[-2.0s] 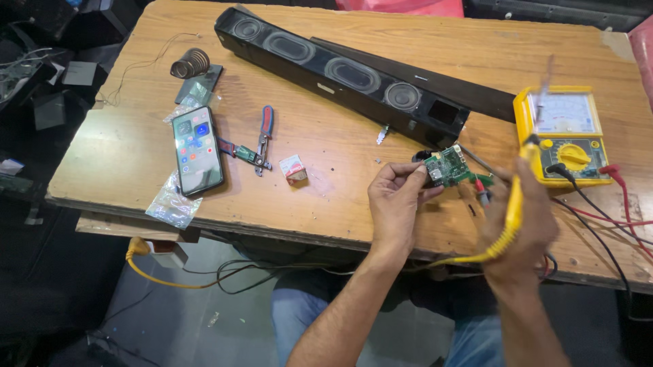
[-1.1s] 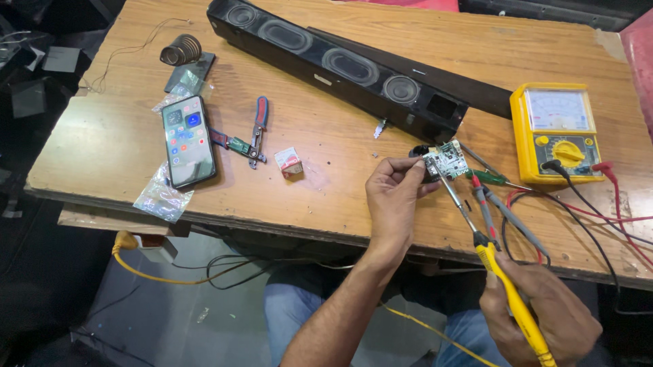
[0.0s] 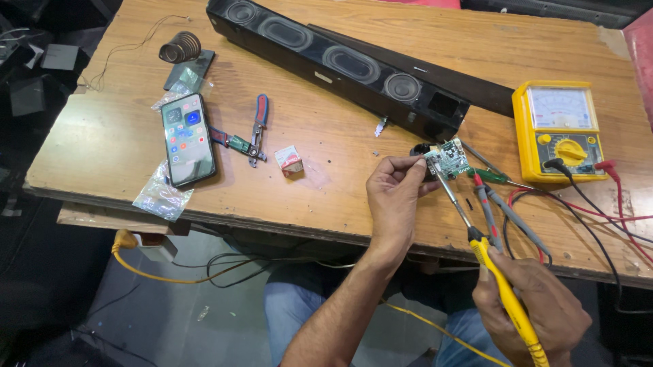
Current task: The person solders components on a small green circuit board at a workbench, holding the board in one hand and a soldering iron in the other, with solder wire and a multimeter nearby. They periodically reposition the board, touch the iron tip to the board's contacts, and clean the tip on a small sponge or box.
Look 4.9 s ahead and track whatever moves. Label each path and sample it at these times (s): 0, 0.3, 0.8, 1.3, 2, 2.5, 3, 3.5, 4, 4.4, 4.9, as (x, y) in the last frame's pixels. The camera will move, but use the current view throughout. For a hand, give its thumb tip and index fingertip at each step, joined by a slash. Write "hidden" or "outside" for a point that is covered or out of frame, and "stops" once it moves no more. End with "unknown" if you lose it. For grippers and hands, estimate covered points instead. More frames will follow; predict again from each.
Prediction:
yellow soldering iron: (484, 255) (473, 228) (483, 239) (512, 245) (414, 232) (402, 234) (400, 233) (527, 251) (536, 267) (517, 263) (508, 260)
small green circuit board: (447, 160) (440, 139) (448, 147) (468, 153) (459, 158) (454, 158) (455, 158) (453, 157) (459, 156) stops
left hand: (419, 161)/(422, 158) (415, 143)/(418, 141) (421, 149)/(423, 146) (442, 155)/(444, 153) (434, 150)/(436, 150) (430, 148)/(430, 148) (430, 149)/(430, 149) (428, 148)/(429, 148) (434, 147)/(432, 148) (435, 150)/(434, 151) (432, 153)/(433, 153)
right hand: (484, 264)/(495, 245) (478, 240)/(486, 222) (485, 256)/(494, 234) (513, 259)/(525, 239) (426, 240)/(429, 223) (411, 242)/(416, 225) (407, 240)/(413, 224) (535, 267)/(550, 247) (532, 276)/(554, 265) (512, 268)/(528, 257) (503, 267)/(520, 256)

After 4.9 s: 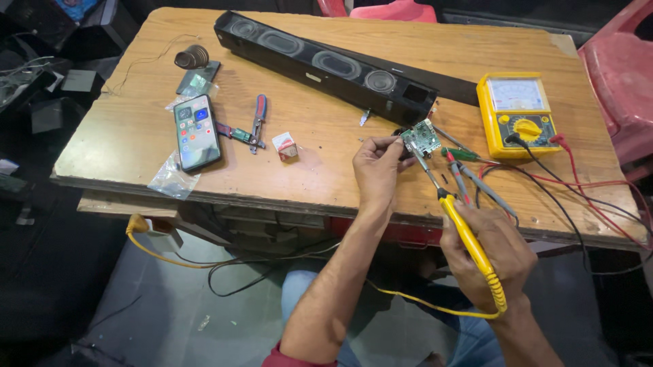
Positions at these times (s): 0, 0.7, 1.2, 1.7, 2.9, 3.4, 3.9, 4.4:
yellow soldering iron: (452, 209) (446, 208) (446, 210) (446, 209) (451, 210) (448, 207) (450, 210) (475, 193)
right hand: (450, 218)/(458, 202) (444, 218)/(455, 203) (444, 219)/(452, 203) (445, 219)/(453, 204) (449, 216)/(461, 203) (446, 214)/(458, 202) (448, 216)/(460, 203) (469, 202)/(484, 186)

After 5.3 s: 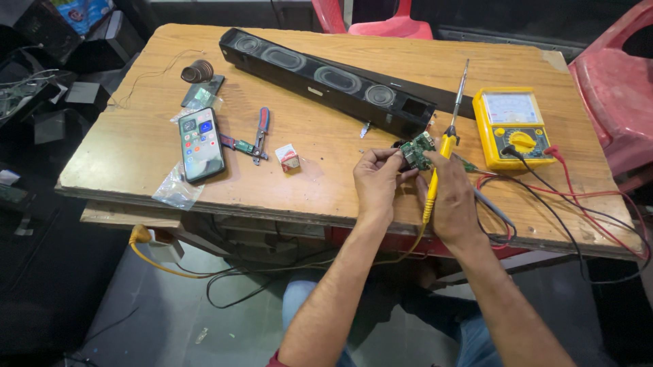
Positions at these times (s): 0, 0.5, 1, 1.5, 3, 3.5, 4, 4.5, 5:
yellow soldering iron: (446, 151) (447, 149) (447, 149) (452, 157) (417, 150) (416, 153) (412, 153) (434, 228) (418, 237)
small green circuit board: (417, 152) (418, 152) (417, 153) (412, 159) (393, 160) stops
short thin piece of wire: hidden hidden hidden hidden (388, 174) (383, 172) (378, 176) (344, 162) (343, 164)
left hand: (398, 152)/(398, 151) (397, 153)/(398, 151) (396, 154)/(397, 152) (395, 158)/(397, 156) (386, 178)/(385, 178) (379, 178)/(379, 177) (374, 179)/(374, 177) (342, 167)/(343, 165) (341, 167)/(342, 166)
right hand: (419, 180)/(428, 152) (418, 177)/(429, 151) (417, 179)/(428, 153) (420, 184)/(435, 159) (397, 171)/(404, 165) (387, 177)/(398, 168) (390, 172)/(399, 166) (443, 239)/(440, 221) (420, 245)/(424, 232)

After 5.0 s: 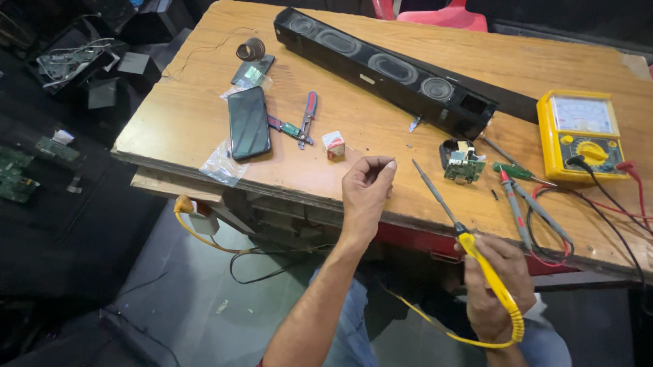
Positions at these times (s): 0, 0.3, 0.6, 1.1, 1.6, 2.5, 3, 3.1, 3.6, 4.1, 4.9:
yellow soldering iron: (470, 247) (459, 252) (455, 250) (451, 248) (451, 248) (459, 245) (470, 232) (468, 232) (466, 231) (465, 231) (472, 230)
right hand: (471, 256)/(478, 242) (456, 259)/(464, 249) (452, 260)/(460, 249) (447, 258)/(454, 248) (451, 258)/(456, 248) (461, 253)/(467, 243) (491, 236)/(482, 227) (490, 235)/(480, 226) (486, 235)/(477, 226) (486, 234)/(478, 226) (492, 232)/(483, 223)

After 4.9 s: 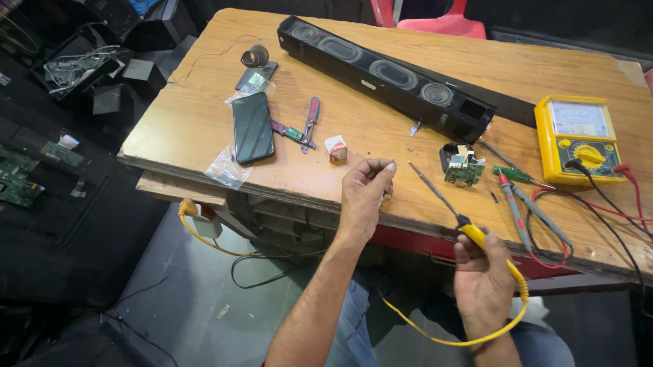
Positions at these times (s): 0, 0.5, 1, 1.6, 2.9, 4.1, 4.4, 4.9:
yellow soldering iron: (474, 234) (453, 254) (448, 252) (450, 251) (450, 250) (428, 165) stops
short thin piece of wire: (394, 161) (395, 161) (395, 161) (396, 161) (396, 161) (406, 176) stops
left hand: (392, 165)/(394, 164) (393, 164)/(394, 163) (394, 166)/(394, 164) (393, 167)/(393, 164) (395, 163)/(395, 162) (406, 172)/(406, 174) stops
right hand: (494, 236)/(485, 227) (450, 265)/(458, 258) (444, 263)/(452, 255) (447, 264)/(453, 254) (446, 262)/(454, 254) (416, 180)/(413, 165) (416, 186)/(412, 171) (417, 189)/(413, 174)

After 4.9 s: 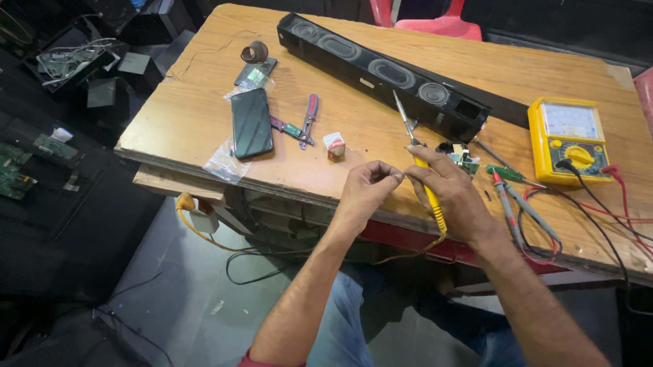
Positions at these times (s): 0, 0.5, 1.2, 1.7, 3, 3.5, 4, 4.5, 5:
yellow soldering iron: (420, 162) (420, 169) (418, 172) (420, 169) (431, 168) (409, 161) (380, 128) (447, 177) (447, 186)
short thin piece of wire: (404, 174) (403, 180) (401, 184) (400, 182) (398, 185) (385, 185) (352, 175) (356, 157) (357, 159)
left hand: (405, 170)/(404, 171) (401, 182)/(396, 182) (396, 189)/(392, 185) (399, 181)/(398, 181) (393, 183)/(397, 186) (378, 180)/(383, 185) (348, 175)/(349, 178) (354, 159)/(355, 166) (353, 160)/(355, 166)
right hand: (412, 185)/(408, 170) (415, 193)/(409, 176) (410, 192)/(409, 180) (409, 189)/(407, 176) (422, 177)/(417, 175) (400, 173)/(397, 163) (376, 137)/(377, 110) (473, 171)/(451, 170) (470, 178)/(450, 178)

